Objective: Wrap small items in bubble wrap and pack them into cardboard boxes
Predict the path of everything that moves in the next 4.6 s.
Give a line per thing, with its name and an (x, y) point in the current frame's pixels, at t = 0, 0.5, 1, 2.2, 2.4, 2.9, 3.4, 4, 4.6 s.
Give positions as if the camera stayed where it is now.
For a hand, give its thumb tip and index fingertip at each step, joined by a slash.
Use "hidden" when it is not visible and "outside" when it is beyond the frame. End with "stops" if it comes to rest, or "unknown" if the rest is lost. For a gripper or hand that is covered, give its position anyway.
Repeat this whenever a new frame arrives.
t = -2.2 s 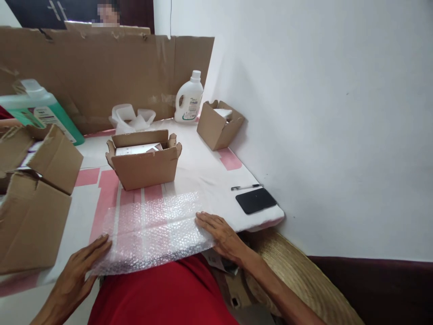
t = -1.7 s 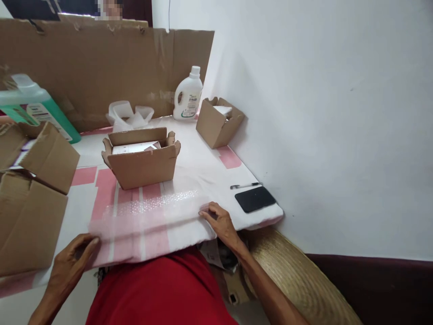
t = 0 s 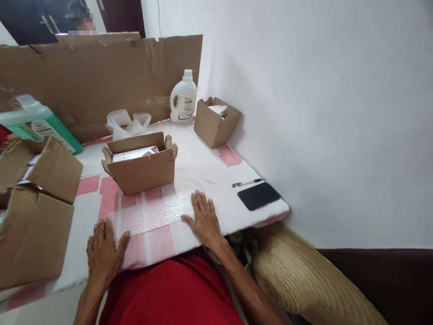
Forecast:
large bubble wrap sheet: (150, 214) (152, 215) (158, 213) (180, 206) (183, 202) (177, 207) (179, 206) (196, 208) (191, 207)
left hand: (124, 233)/(107, 222) (117, 226)/(108, 231) (118, 226)/(108, 229) (166, 233)/(167, 212) (166, 237)/(168, 219) (164, 234)/(167, 214) (155, 220)/(164, 219) (187, 219)/(196, 216) (185, 232)/(190, 212)
right hand: (182, 215)/(191, 194) (180, 215)/(192, 193) (138, 247)/(142, 226) (193, 207)/(196, 212) (158, 225)/(162, 212) (181, 215)/(187, 193) (180, 214)/(187, 192) (192, 227)/(190, 224) (189, 209)/(194, 195)

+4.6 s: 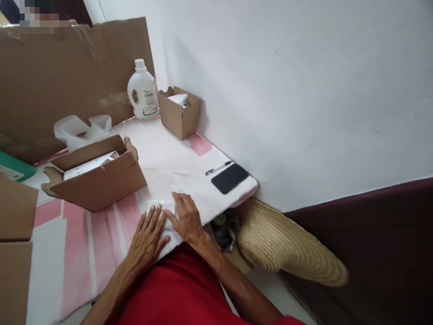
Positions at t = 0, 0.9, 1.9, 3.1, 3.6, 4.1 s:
large bubble wrap sheet: (162, 210) (159, 212) (68, 173) (59, 153) stops
cardboard box with white carton: (95, 176) (95, 176) (89, 178) (108, 181) (88, 192) (146, 163)
left hand: (166, 235)/(167, 214) (160, 221)/(162, 208) (88, 203)/(84, 191) unknown
right hand: (163, 212)/(167, 195) (167, 222)/(162, 209) (107, 179)/(95, 179) (143, 159)/(135, 159) (128, 177)/(132, 159) (168, 176)/(175, 164)

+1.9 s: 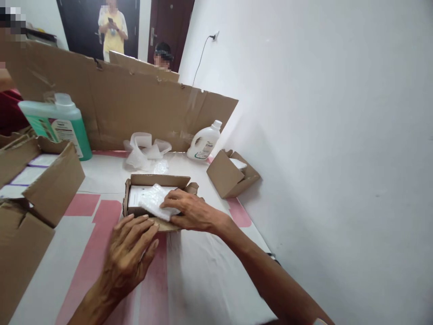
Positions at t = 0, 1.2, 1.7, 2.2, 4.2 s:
large bubble wrap sheet: (158, 201) (266, 194) stops
cardboard box with white carton: (159, 206) (155, 207) (144, 217) (201, 214) (257, 210)
right hand: (171, 215)/(160, 207) (202, 208)/(185, 197) (203, 233)/(199, 206) (225, 246)/(229, 231) outside/(67, 287)

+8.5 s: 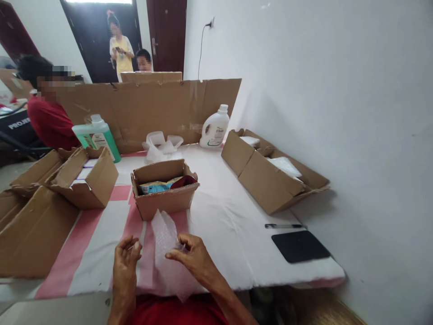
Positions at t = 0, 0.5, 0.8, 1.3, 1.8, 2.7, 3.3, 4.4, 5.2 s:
small bubble wrap sheet: (169, 253) (176, 270) (178, 267) (180, 252) (187, 250) (191, 247) (192, 257) (202, 259) (203, 248)
left hand: (136, 243)/(132, 240) (159, 246)/(157, 249) (162, 245)/(160, 252) (158, 261)/(154, 271) (167, 262)/(168, 263) (185, 240)/(172, 218) (174, 249)/(169, 223) (163, 276)/(171, 271) (181, 276)/(186, 256)
right hand: (164, 254)/(181, 256) (165, 253)/(180, 262) (171, 252)/(180, 261) (187, 218)/(189, 227) (180, 226)/(179, 214) (195, 227)/(206, 209) (197, 234)/(207, 213) (229, 267)/(223, 254) (202, 270)/(205, 245)

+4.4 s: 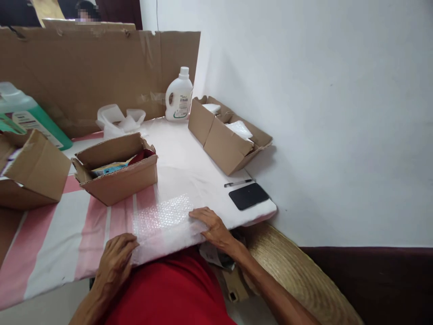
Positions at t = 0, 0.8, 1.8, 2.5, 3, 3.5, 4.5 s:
small bubble wrap sheet: (164, 227) (164, 219) (165, 214) stops
left hand: (131, 252)/(139, 246) (149, 246)/(152, 228) (147, 241)/(149, 238) (153, 230)/(152, 229) (156, 231)/(151, 217) (157, 235)/(155, 221) (154, 216)/(155, 206)
right hand: (192, 227)/(188, 217) (168, 236)/(169, 215) (149, 235)/(151, 238) (176, 234)/(174, 241) (179, 237)/(178, 242) (181, 234)/(177, 226) (180, 214)/(177, 207)

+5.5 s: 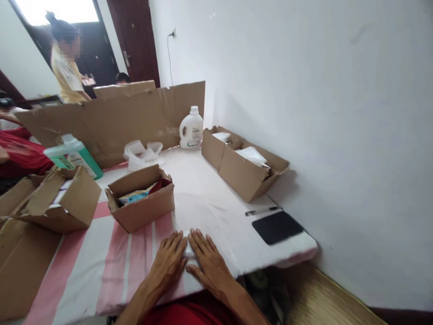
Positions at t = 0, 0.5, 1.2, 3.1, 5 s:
cardboard box with snack packets: (141, 200) (141, 200) (141, 200) (181, 183) (186, 153)
small bubble wrap sheet: (187, 244) (171, 214) (143, 186) (188, 176) hidden
left hand: (181, 258)/(187, 238) (159, 220)/(170, 212) (133, 188)/(141, 185) (158, 193)/(156, 188) (82, 258)/(69, 254)
right hand: (187, 262)/(186, 234) (177, 212)/(168, 212) (148, 183)/(146, 187) (200, 209)/(212, 187) (105, 187)/(108, 184)

